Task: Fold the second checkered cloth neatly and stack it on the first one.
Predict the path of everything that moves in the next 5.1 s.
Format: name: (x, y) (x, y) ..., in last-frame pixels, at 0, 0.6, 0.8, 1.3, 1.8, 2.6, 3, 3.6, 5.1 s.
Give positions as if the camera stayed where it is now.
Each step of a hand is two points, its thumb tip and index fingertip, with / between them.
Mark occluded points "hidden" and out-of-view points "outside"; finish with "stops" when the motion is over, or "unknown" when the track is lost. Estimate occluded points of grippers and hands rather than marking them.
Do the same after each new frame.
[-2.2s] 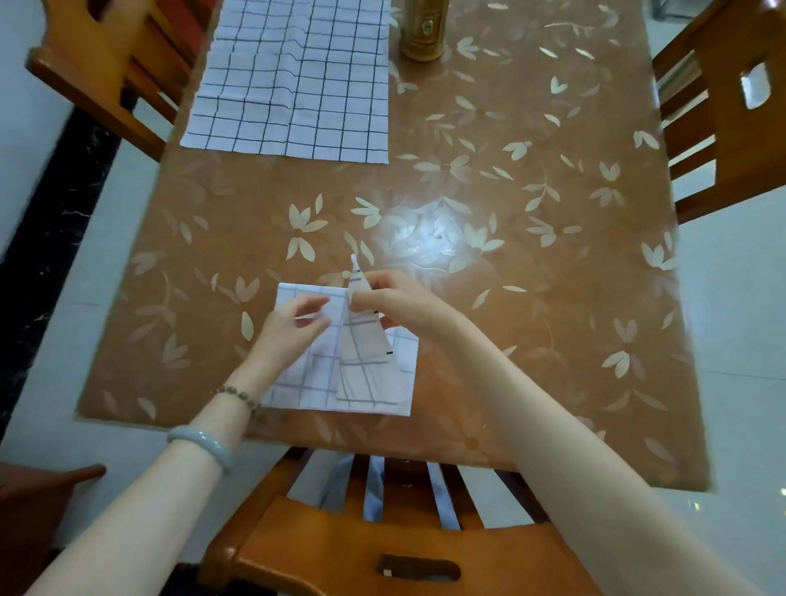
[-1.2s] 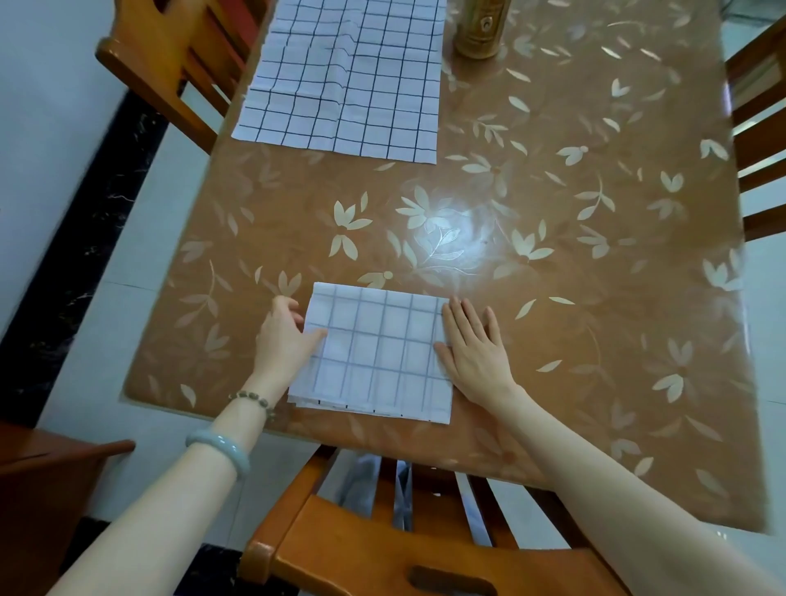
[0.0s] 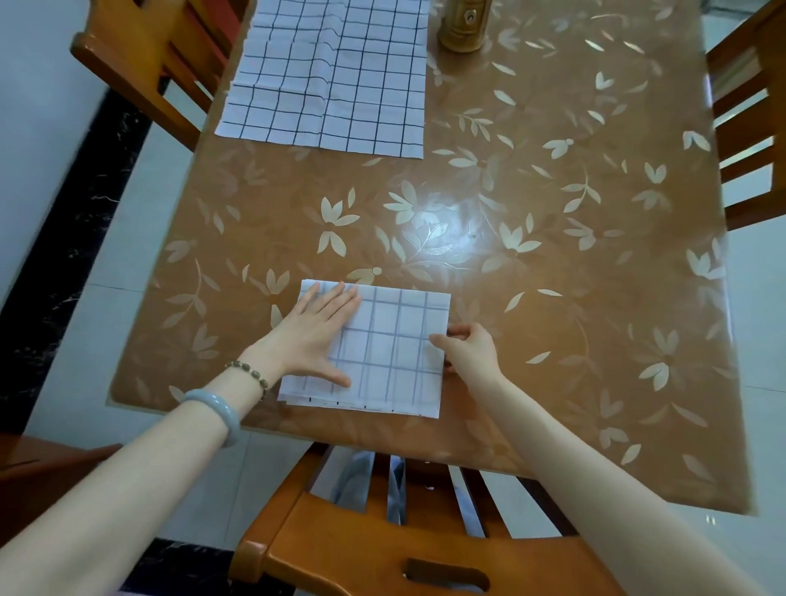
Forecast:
white checkered cloth: (368, 348) (344, 344) (334, 341) (328, 341) (328, 341) (330, 342) (330, 342) (329, 341) (502, 325)
left hand: (355, 381)/(356, 290) (354, 380)/(370, 292) (345, 352)/(359, 304) (305, 319)/(302, 317) (302, 308)/(293, 302) (295, 367)/(324, 290) (297, 371)/(319, 277) (310, 350)/(286, 297) (443, 343)/(434, 321)
right hand: (434, 335)/(446, 334) (361, 325)/(373, 334) (331, 320)/(346, 325) (297, 332)/(311, 336) (364, 332)/(368, 288) (356, 349)/(372, 298) (349, 395)/(371, 333) (351, 288)/(359, 278) (558, 336)/(555, 318)

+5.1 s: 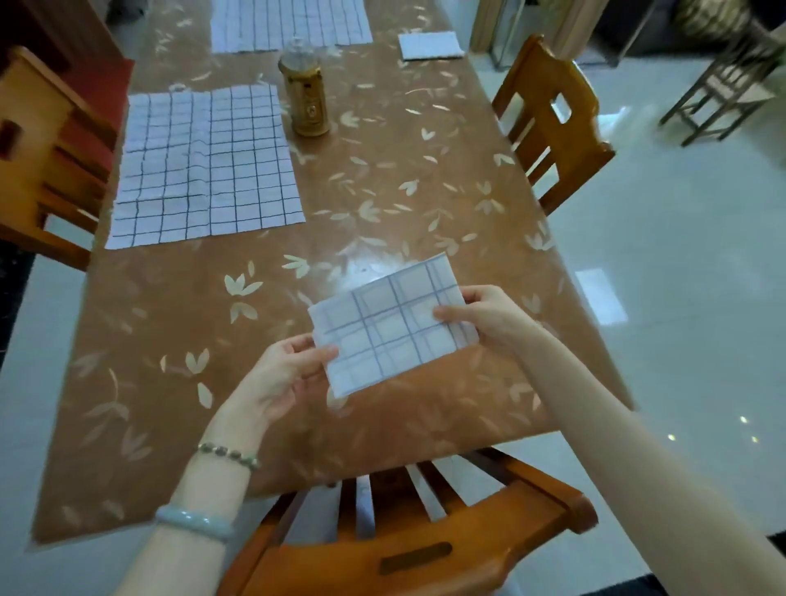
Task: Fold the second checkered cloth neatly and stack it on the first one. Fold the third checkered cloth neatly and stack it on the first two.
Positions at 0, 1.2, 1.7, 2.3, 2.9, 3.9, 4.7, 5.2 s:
white checkered cloth: (392, 324) outside (770, 152) (702, 32) outside (433, 9) (426, 28) (426, 30)
left hand: (346, 351)/(341, 340) (763, 280)/(746, 265) (745, 138)/(725, 123) (684, 30)/(684, 10) outside (411, 5)/(404, 0) (399, 30)/(394, 27) outside
right hand: (433, 318)/(430, 307) outside outside (730, 20)/(731, 21) outside (461, 7)/(462, 7) (452, 17)/(460, 19) outside

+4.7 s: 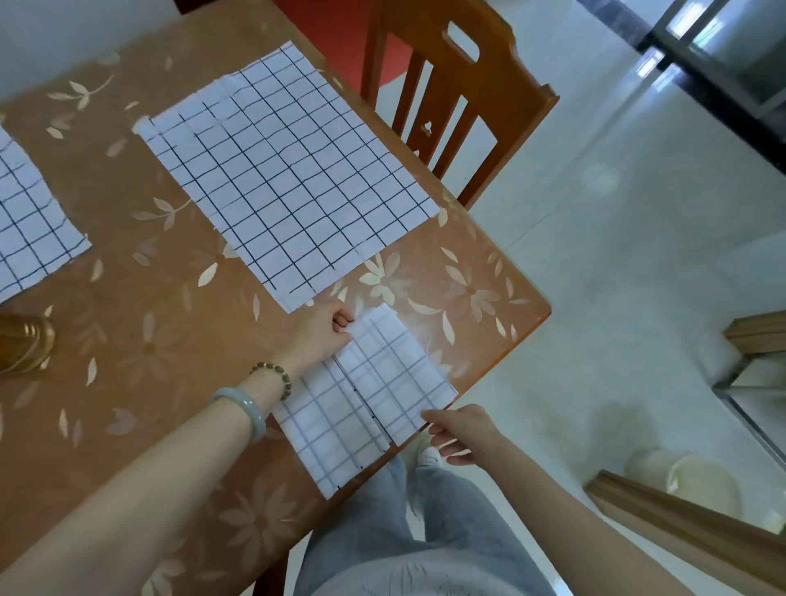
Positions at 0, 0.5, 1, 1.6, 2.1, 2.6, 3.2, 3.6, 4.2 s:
left hand: (348, 335)/(352, 321) (506, 290)/(467, 211) outside outside outside outside outside (391, 42)/(351, 57) (301, 258)/(317, 279)
right hand: (422, 418)/(432, 434) (559, 311)/(581, 242) outside outside outside outside outside outside (172, 106)/(152, 112)

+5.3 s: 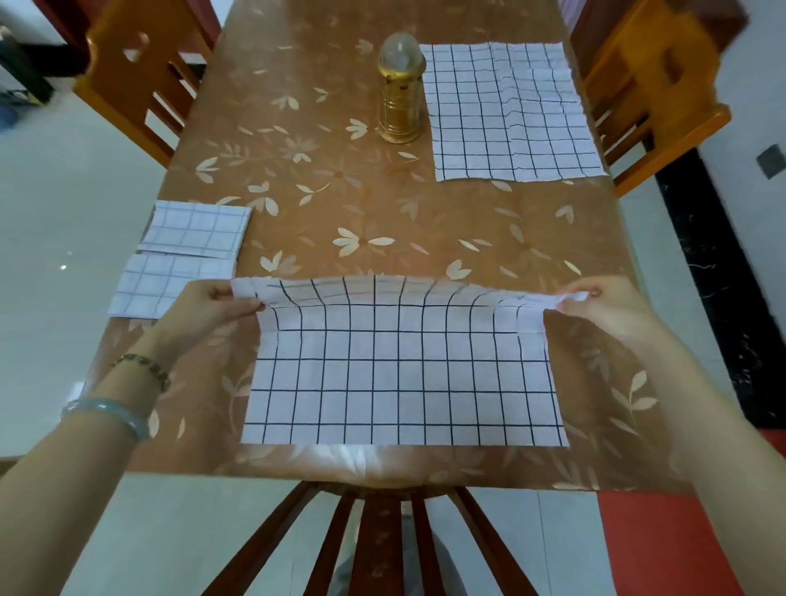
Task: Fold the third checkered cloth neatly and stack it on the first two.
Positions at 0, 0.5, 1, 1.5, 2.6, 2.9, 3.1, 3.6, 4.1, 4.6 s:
white checkered cloth: (403, 359) (403, 392) (405, 400) (409, 401) (409, 394) (411, 391) stops
right hand: (557, 304)/(555, 299) (559, 406)/(544, 418) (540, 363)/(520, 349) (527, 344)/(526, 336) (526, 336)/(529, 317) (533, 328)/(539, 310) (497, 322)/(502, 299) (429, 361)/(439, 337) (533, 335)/(532, 320) (523, 341)/(527, 327)

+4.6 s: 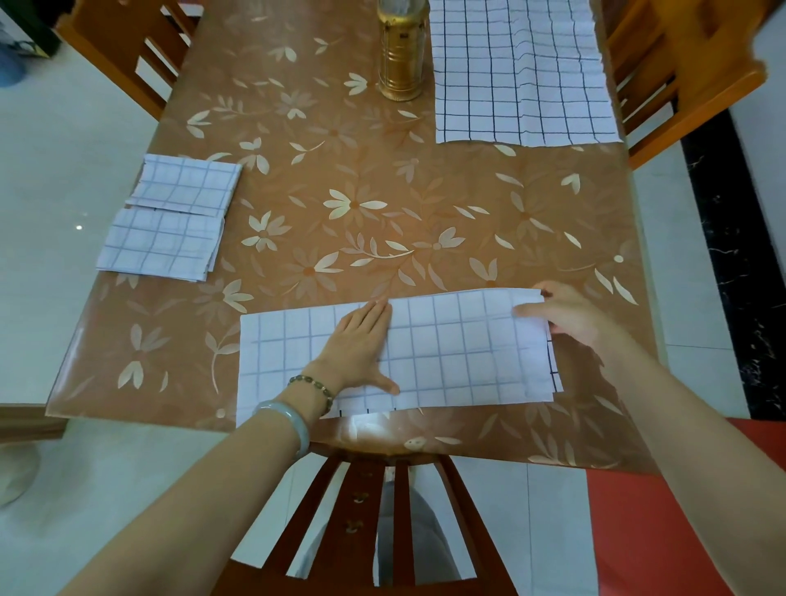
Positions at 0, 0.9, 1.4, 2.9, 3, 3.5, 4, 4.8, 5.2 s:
white checkered cloth: (399, 354) (303, 369) (304, 367) (314, 364) (315, 364) (317, 366) (279, 375) (268, 376) (278, 374)
left hand: (401, 390)/(387, 301) (249, 296)/(288, 317) (250, 350)/(249, 355) (362, 385)/(344, 310) (364, 384)/(344, 309) (329, 404)/(311, 318) (313, 379)/(306, 331) (228, 354)/(226, 353) (243, 368)/(230, 326)
right hand: (511, 313)/(518, 299) (302, 330)/(310, 326) (325, 340)/(318, 329) (388, 364)/(400, 346) (389, 347)/(406, 333) (383, 357)/(387, 362) (280, 361)/(285, 365) (302, 353)/(304, 336) (308, 355)/(308, 322)

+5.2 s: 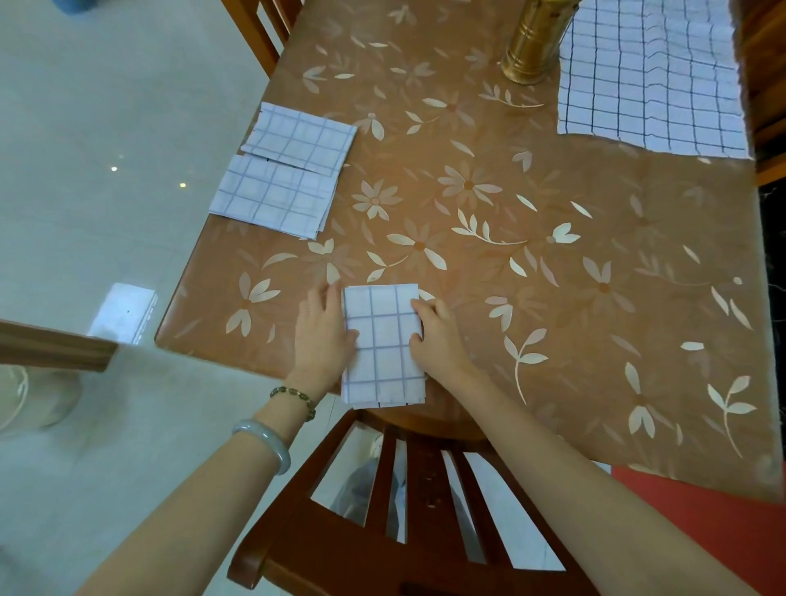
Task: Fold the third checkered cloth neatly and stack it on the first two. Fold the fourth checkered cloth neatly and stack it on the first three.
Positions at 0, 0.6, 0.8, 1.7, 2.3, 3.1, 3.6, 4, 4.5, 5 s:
white checkered cloth: (383, 344) (382, 345) (382, 345) (410, 359) (263, 300) (233, 265) (248, 258) (242, 261) (242, 261) hidden
left hand: (349, 332)/(342, 288) (412, 348)/(400, 303) (415, 381)/(405, 299) (397, 333)/(384, 328) (202, 302)/(195, 311) (192, 252)/(177, 251) (207, 251)/(191, 251) (184, 218)/(180, 194) outside unknown
right hand: (416, 329)/(416, 297) (419, 318)/(418, 303) (414, 364)/(417, 326) (416, 348)/(433, 296) (337, 293)/(330, 284) (286, 267)/(285, 270) (297, 265)/(301, 264) (233, 241)/(276, 208) outside unknown

